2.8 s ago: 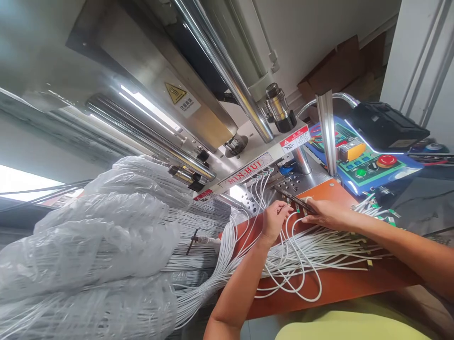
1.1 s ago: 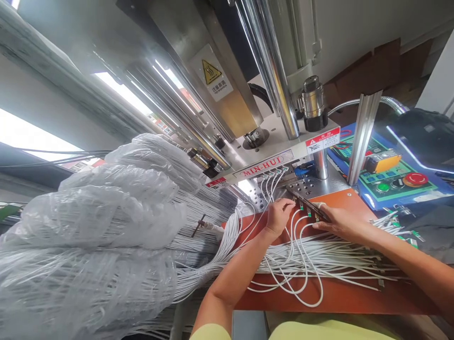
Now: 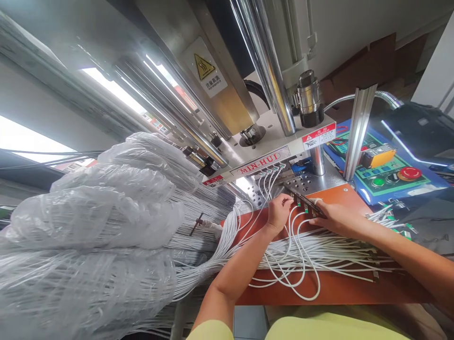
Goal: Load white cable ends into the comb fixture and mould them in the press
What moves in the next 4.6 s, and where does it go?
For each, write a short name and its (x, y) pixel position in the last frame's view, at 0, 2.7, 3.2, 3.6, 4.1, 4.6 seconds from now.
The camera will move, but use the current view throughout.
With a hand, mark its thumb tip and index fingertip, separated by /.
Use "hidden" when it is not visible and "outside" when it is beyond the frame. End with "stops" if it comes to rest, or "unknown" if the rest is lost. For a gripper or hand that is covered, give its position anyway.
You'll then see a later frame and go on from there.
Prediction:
metal comb fixture: (304, 201) (297, 216) (297, 216) (297, 216) (316, 216) (313, 216)
metal comb fixture: hidden hidden (274, 177) (300, 184) (324, 191) (308, 190)
small bunch of white cables: (298, 246) (298, 232) (298, 232) (298, 232) (300, 244) (298, 245)
small bunch of white cables: (266, 189) (266, 197) (275, 200) (201, 210) hidden hidden
left hand: (291, 201)/(294, 202) (267, 182)/(270, 188) (282, 186)/(284, 199) (193, 194)/(190, 199) (294, 209)/(299, 197) (285, 210)/(293, 202)

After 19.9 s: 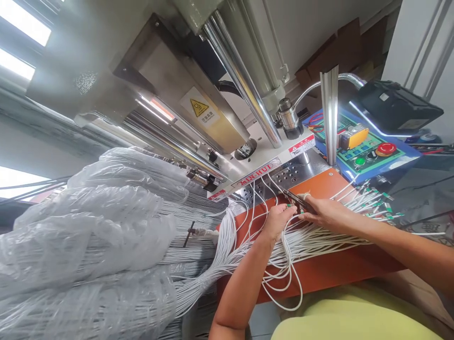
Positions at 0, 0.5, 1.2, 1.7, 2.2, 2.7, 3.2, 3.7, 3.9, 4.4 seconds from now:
small bunch of white cables: (287, 255) (286, 245) (287, 252) stops

